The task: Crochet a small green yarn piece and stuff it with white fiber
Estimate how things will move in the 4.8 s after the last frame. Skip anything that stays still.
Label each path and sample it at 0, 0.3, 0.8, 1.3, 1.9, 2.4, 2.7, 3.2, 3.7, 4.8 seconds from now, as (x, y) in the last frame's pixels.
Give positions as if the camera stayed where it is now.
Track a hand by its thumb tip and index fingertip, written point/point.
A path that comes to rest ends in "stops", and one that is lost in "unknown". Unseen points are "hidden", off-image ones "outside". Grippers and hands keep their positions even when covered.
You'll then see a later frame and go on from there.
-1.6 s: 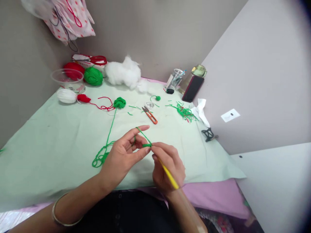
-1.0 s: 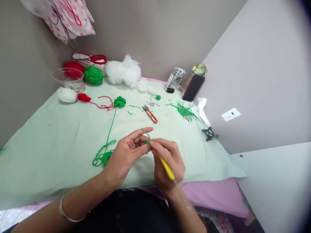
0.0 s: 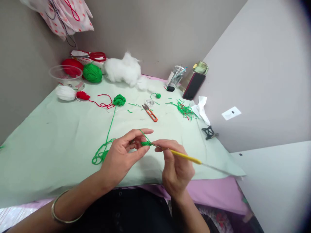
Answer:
yellow-handled crochet hook: (187, 157) (191, 159) (173, 169) (182, 141) (192, 155) (181, 161) (184, 149) (190, 153) (186, 150) (189, 147)
small green crochet piece: (147, 144) (148, 142) (152, 148) (151, 146) (149, 142) (151, 144) (154, 146) (150, 146) stops
right hand: (163, 150)/(156, 144) (167, 149)/(160, 144) (160, 150)/(154, 144) (172, 141)/(163, 140) (170, 146)/(162, 142) (163, 148)/(159, 142) (167, 143)/(160, 141) (169, 148)/(161, 144) (171, 145)/(162, 144) (174, 145)/(165, 144)

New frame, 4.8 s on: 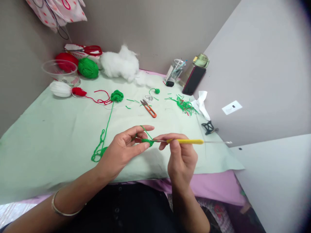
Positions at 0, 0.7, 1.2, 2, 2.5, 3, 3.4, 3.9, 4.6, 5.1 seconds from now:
yellow-handled crochet hook: (188, 141) (185, 148) (185, 146) (169, 172) (171, 166) (189, 142) (192, 149) (187, 146) (187, 147) (191, 145)
right hand: (172, 139)/(163, 138) (162, 142)/(155, 138) (169, 141)/(161, 139) (158, 148)/(152, 144) (159, 145)/(152, 141) (170, 138)/(163, 136) (171, 144)/(161, 140) (171, 141)/(162, 139) (166, 140)/(160, 138) (174, 141)/(167, 139)

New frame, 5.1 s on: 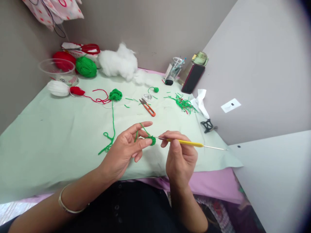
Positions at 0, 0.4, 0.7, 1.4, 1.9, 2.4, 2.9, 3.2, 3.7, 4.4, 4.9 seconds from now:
yellow-handled crochet hook: (190, 143) (192, 155) (181, 171) (187, 139) (165, 173) (179, 159) (185, 144) (185, 145) (186, 143) (191, 143) (194, 143)
left hand: (156, 139)/(153, 123) (156, 139)/(154, 127) (159, 138)/(154, 125) (155, 143)/(149, 118) (157, 141)/(149, 119) (160, 139)/(153, 121) (157, 138)/(156, 127) (157, 139)/(154, 122) (156, 141)/(157, 125) stops
right hand: (172, 139)/(165, 137) (171, 145)/(161, 141) (164, 149)/(157, 144) (175, 137)/(166, 137) (158, 148)/(149, 145) (161, 143)/(152, 140) (167, 138)/(159, 137) (167, 140)/(159, 139) (168, 138)/(160, 137) (172, 140)/(162, 139) (176, 140)/(166, 138)

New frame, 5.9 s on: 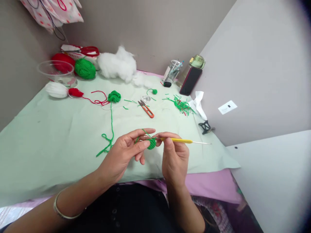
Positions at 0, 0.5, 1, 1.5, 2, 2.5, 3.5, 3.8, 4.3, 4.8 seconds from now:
yellow-handled crochet hook: (180, 140) (179, 135) (185, 159) (182, 146) (184, 142) (180, 135) (184, 143) (185, 145) (184, 144) (189, 159)
small green crochet piece: (152, 143) (150, 144) (145, 142) (152, 143) (147, 140) (149, 141) (151, 142) (150, 144) (151, 143) (148, 140)
right hand: (164, 137)/(158, 136) (172, 133)/(164, 137) (162, 148)/(154, 143) (167, 141)/(159, 140) (168, 138)/(161, 137) (172, 133)/(163, 134) (169, 138)/(160, 137) (170, 141)/(161, 139) (166, 140)/(158, 137) (169, 146)/(161, 142)

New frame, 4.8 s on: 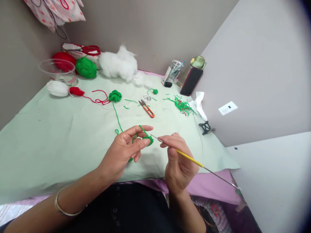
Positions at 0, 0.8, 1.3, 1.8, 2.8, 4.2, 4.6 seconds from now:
yellow-handled crochet hook: (190, 159) (192, 145) (191, 145) (183, 143) (183, 150) (183, 137) (183, 141)
small green crochet piece: (149, 140) (150, 142) (150, 143) stops
left hand: (153, 138)/(153, 129) (154, 140)/(154, 135) (153, 142)/(154, 136) (156, 144)/(150, 122) (157, 141)/(156, 127) (154, 141)/(155, 131) (156, 142)/(157, 130)
right hand: (170, 145)/(162, 141) (176, 141)/(167, 141) (176, 142)/(167, 142) (171, 141)/(163, 139) (165, 142)/(157, 139) (174, 137)/(165, 138) (171, 139)/(161, 138)

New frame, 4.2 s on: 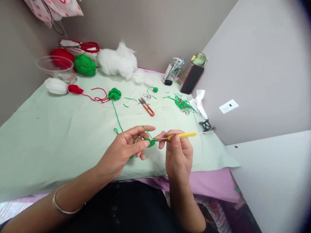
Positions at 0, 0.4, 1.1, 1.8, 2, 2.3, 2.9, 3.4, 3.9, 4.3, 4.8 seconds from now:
yellow-handled crochet hook: (184, 135) (183, 139) (194, 147) (190, 146) (179, 154) (190, 141) (177, 154) (184, 144) (192, 148) (192, 148) (179, 166)
small green crochet piece: (151, 142) (152, 142) (150, 142) (153, 146) (152, 143) (149, 138) (153, 142) (151, 143) (149, 142) (149, 142) (154, 149)
left hand: (154, 140)/(156, 129) (156, 140)/(157, 128) (153, 138)/(154, 137) (157, 142)/(157, 131) (158, 145)/(152, 119) (152, 134)/(154, 124) (158, 138)/(155, 124) (156, 138)/(155, 125) (154, 137)/(152, 136) (154, 138)/(151, 138) (159, 143)/(160, 136)
right hand: (175, 135)/(166, 136) (171, 137)/(162, 136) (178, 141)/(169, 139) (173, 141)/(165, 139) (162, 144)/(155, 140) (174, 138)/(166, 136) (159, 143)/(153, 139) (168, 138)/(160, 137) (175, 142)/(167, 141) (174, 141)/(166, 140) (162, 147)/(157, 143)

